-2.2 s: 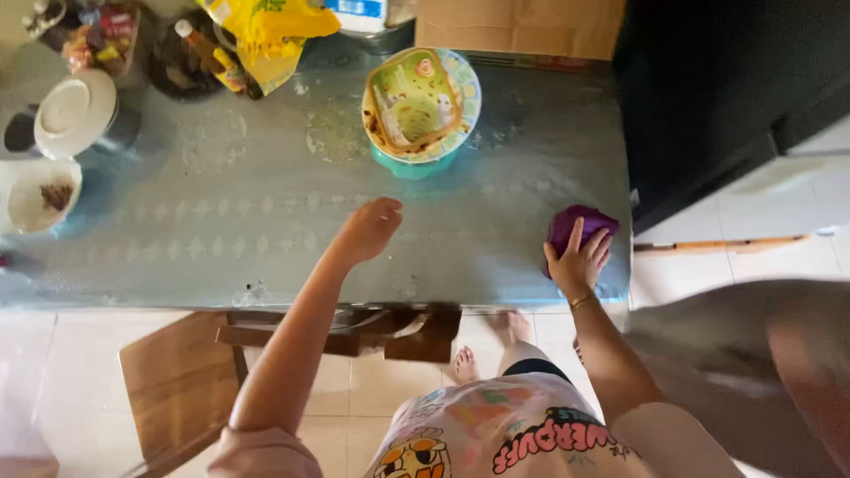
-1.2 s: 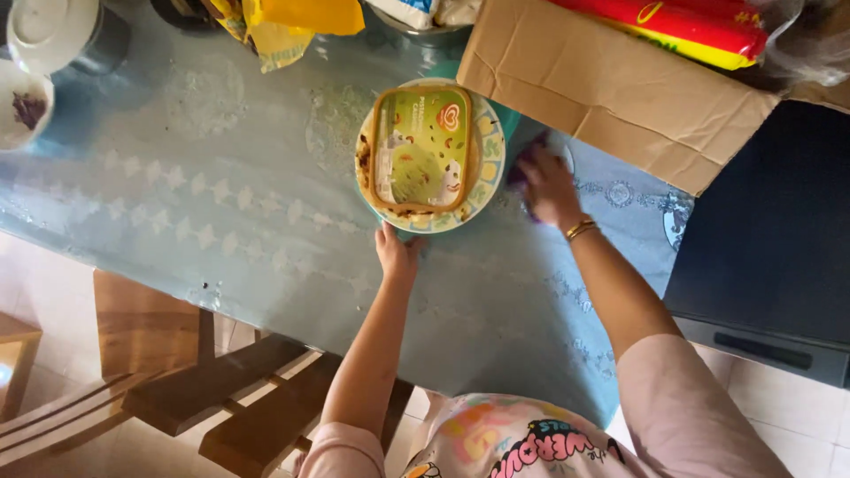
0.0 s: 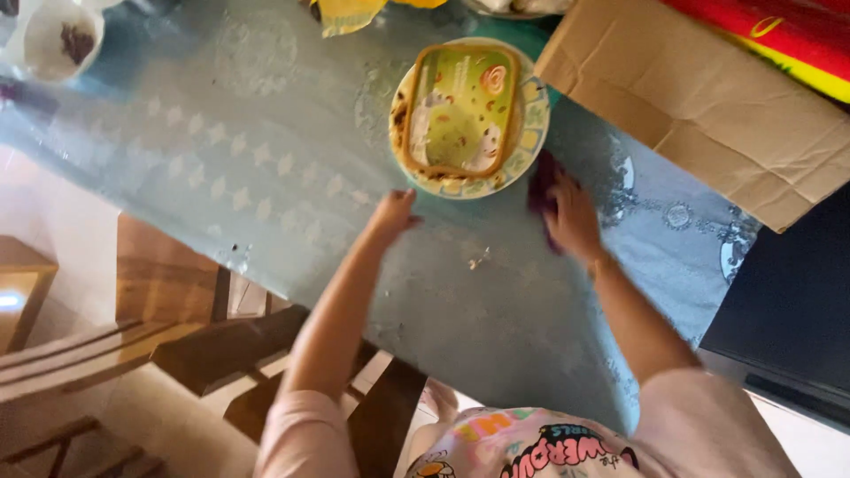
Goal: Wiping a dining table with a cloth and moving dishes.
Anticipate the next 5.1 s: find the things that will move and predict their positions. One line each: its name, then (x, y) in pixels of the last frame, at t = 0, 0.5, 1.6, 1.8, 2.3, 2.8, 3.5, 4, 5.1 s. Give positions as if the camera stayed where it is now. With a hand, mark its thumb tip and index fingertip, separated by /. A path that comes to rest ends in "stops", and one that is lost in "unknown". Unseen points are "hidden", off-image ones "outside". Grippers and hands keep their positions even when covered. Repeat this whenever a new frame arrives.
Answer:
purple cloth: (546, 193) (411, 229) (374, 230) (356, 187) (410, 225) (265, 130) (414, 93) hidden (253, 7)
left hand: (414, 191)/(416, 199) (295, 267)/(283, 253) (219, 270)/(231, 267) (183, 245)/(195, 243) (169, 174)/(177, 172) (138, 152)/(145, 151) (180, 103)/(186, 99) (229, 87)/(232, 85) (105, 81)/(107, 75)
right hand: (544, 208)/(550, 191) (417, 229)/(426, 214) (359, 234)/(370, 216) (362, 187)/(364, 176) (392, 234)/(415, 216) (264, 129)/(279, 120) (400, 92)/(416, 82) (412, 53)/(420, 40) (257, 5)/outside

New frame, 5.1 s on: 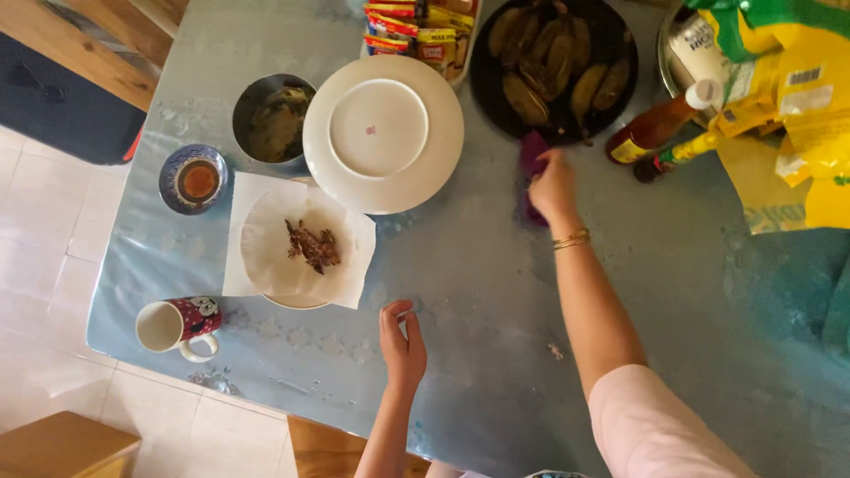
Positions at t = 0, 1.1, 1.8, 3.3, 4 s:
purple cloth: (533, 173) (489, 162) (474, 189) (551, 206) (681, 285)
left hand: (409, 313)/(408, 304) (426, 312)/(423, 305) (421, 310)/(419, 302) (413, 358)/(412, 348) (452, 346)/(453, 337)
right hand: (541, 171)/(543, 154) (494, 170)/(498, 136) (468, 180)/(443, 172) (558, 217)/(549, 197) (666, 302)/(683, 280)

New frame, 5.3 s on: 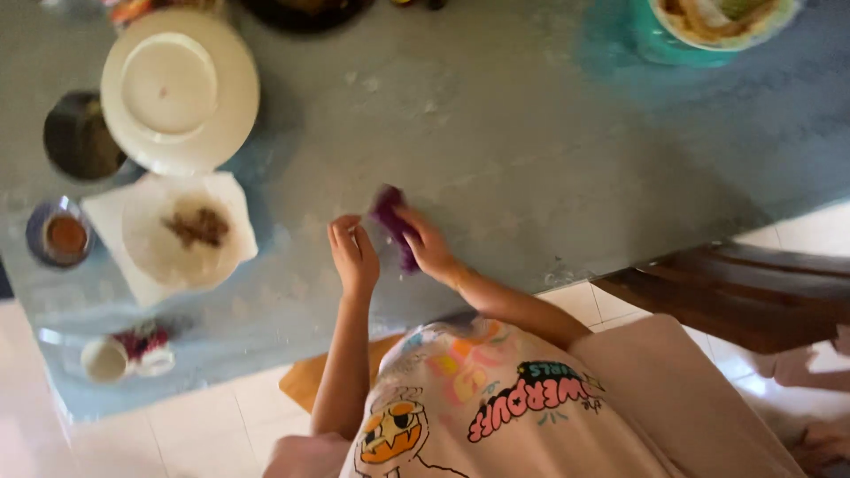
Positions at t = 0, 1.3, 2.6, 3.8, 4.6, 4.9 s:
purple cloth: (394, 226) (324, 151) (345, 155) (499, 187) (643, 159) (591, 152)
bowl with paper towel and fried food: (179, 234) (179, 234) (179, 234) (273, 269) (544, 100) (539, 98)
left hand: (357, 226)/(356, 218) (306, 288)/(300, 280) (300, 305)/(286, 295) (298, 309)/(280, 300) (553, 142)/(530, 132) (501, 179)/(500, 169)
right hand: (405, 231)/(399, 210) (319, 149)/(302, 140) (339, 162)/(323, 150) (506, 181)/(493, 168) (690, 153)/(659, 117) (633, 140)/(597, 111)

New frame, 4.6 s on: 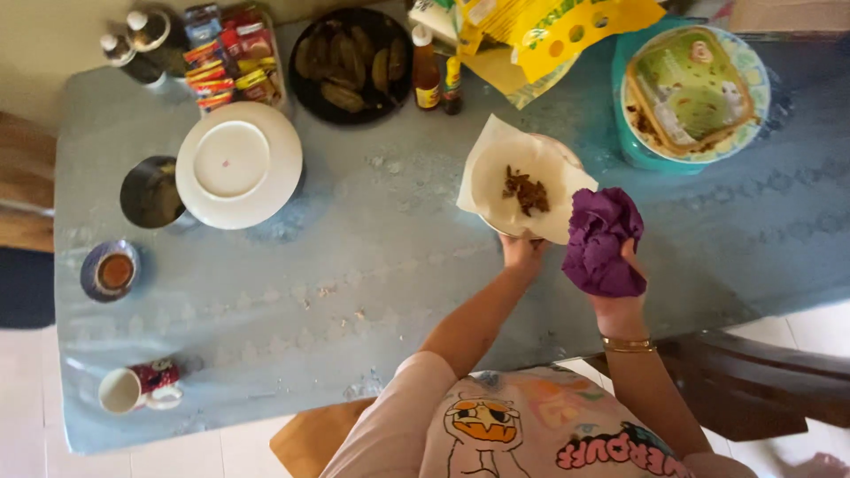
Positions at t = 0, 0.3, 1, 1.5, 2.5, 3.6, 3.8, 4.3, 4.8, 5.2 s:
purple cloth: (604, 242) (559, 233) (381, 280) (381, 280) (381, 280) (381, 280) (381, 270) (368, 264) (372, 296) (372, 296)
pot covered with upside-down white plate: (239, 165) (239, 165) (239, 165) (235, 164) (290, 165) (363, 186) stops
wooden chair with slatted back: (308, 436) (308, 436) (308, 436) (308, 436) (308, 436) (308, 436) (308, 436) (308, 436) (308, 436) outside
left hand: (533, 222)/(515, 213) (489, 251)/(490, 242) (207, 237)/(220, 232) (198, 210)/(210, 196) (257, 199)/(270, 192) (302, 254)/(297, 249) (283, 313)/(274, 308) (304, 428)/(285, 425) outside outside
right hand: (630, 239)/(608, 208) (582, 225)/(557, 200) (315, 233)/(340, 185) (260, 134)/(303, 115) (317, 144)/(318, 143) (363, 264)/(360, 249) (351, 310)/(329, 286) (359, 298)/(348, 265) outside/(358, 475) outside

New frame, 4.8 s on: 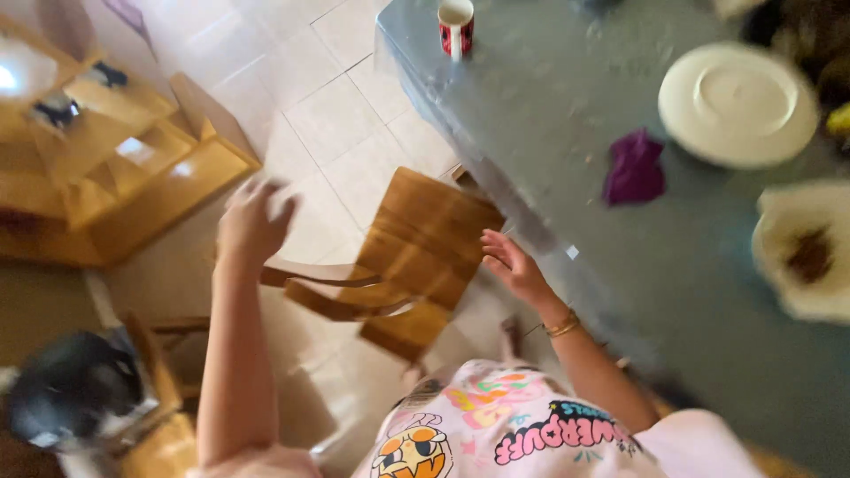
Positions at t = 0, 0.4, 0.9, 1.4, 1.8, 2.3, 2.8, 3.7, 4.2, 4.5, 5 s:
purple cloth: (634, 169) (634, 169) (634, 169) (634, 169) (634, 169) (629, 163) (671, 235) (636, 191) (563, 208) (577, 171) (581, 184)
wooden chair with slatted back: (398, 272) (387, 281) (425, 283) (511, 315) (539, 323) (515, 395) stops
left hand: (293, 199)/(281, 186) (215, 240)/(247, 239) (303, 253)/(315, 254) (444, 233)/(446, 238) (472, 254)/(488, 243) (482, 132)/(486, 132) (537, 132)/(541, 133) (617, 126)/(619, 131) (562, 24)/(567, 28) outside outside
right hand: (490, 256)/(495, 228) (430, 339)/(401, 331) (539, 352)/(511, 352) (632, 464)/(601, 450) (666, 400)/(665, 412) (629, 183)/(646, 154) (678, 232)/(696, 228) (612, 198)/(635, 189) (576, 205)/(585, 226) (578, 168)/(599, 176) (584, 185)/(612, 192)

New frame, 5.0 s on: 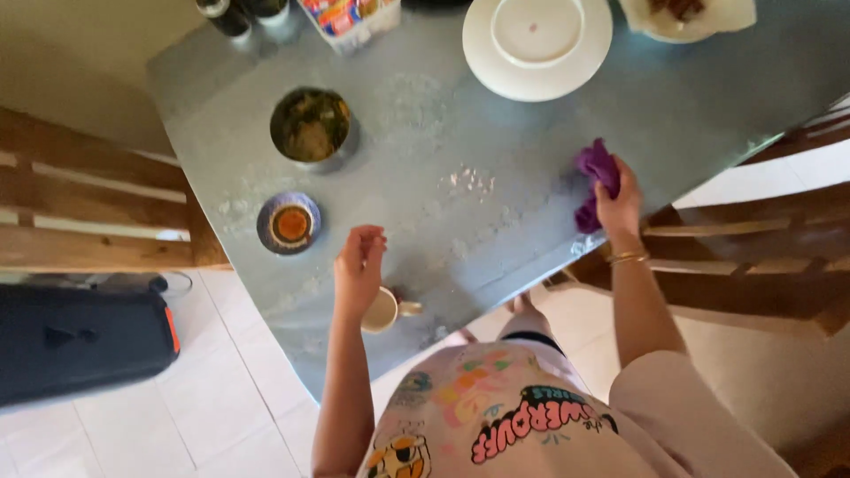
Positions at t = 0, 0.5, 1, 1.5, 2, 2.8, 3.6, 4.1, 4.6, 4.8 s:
purple cloth: (596, 183) (449, 239) (465, 285) (441, 296) (314, 346) (418, 194) (698, 142) (702, 150) (690, 152) (630, 177)
red patterned mug: (382, 308) (382, 308) (384, 306) (366, 298) (262, 296) (314, 265) (594, 170) (620, 131) (627, 130) (627, 130)
left hand: (377, 241)/(378, 232) (388, 324)/(364, 267) (394, 335)/(378, 278) (375, 323)/(352, 278) (281, 317)/(232, 274) (333, 281)/(287, 238) (594, 189)/(600, 139) (621, 156)/(630, 99) (625, 159)/(629, 92) (580, 164)/(573, 112)
right hand: (597, 181)/(613, 154) (453, 250)/(449, 226) (472, 315)/(455, 301) (458, 331)/(429, 325) (326, 374)/(307, 378) (409, 209)/(397, 201) (750, 136)/(718, 110) (747, 146)/(721, 127) (726, 150)/(703, 136) (662, 167)/(634, 156)

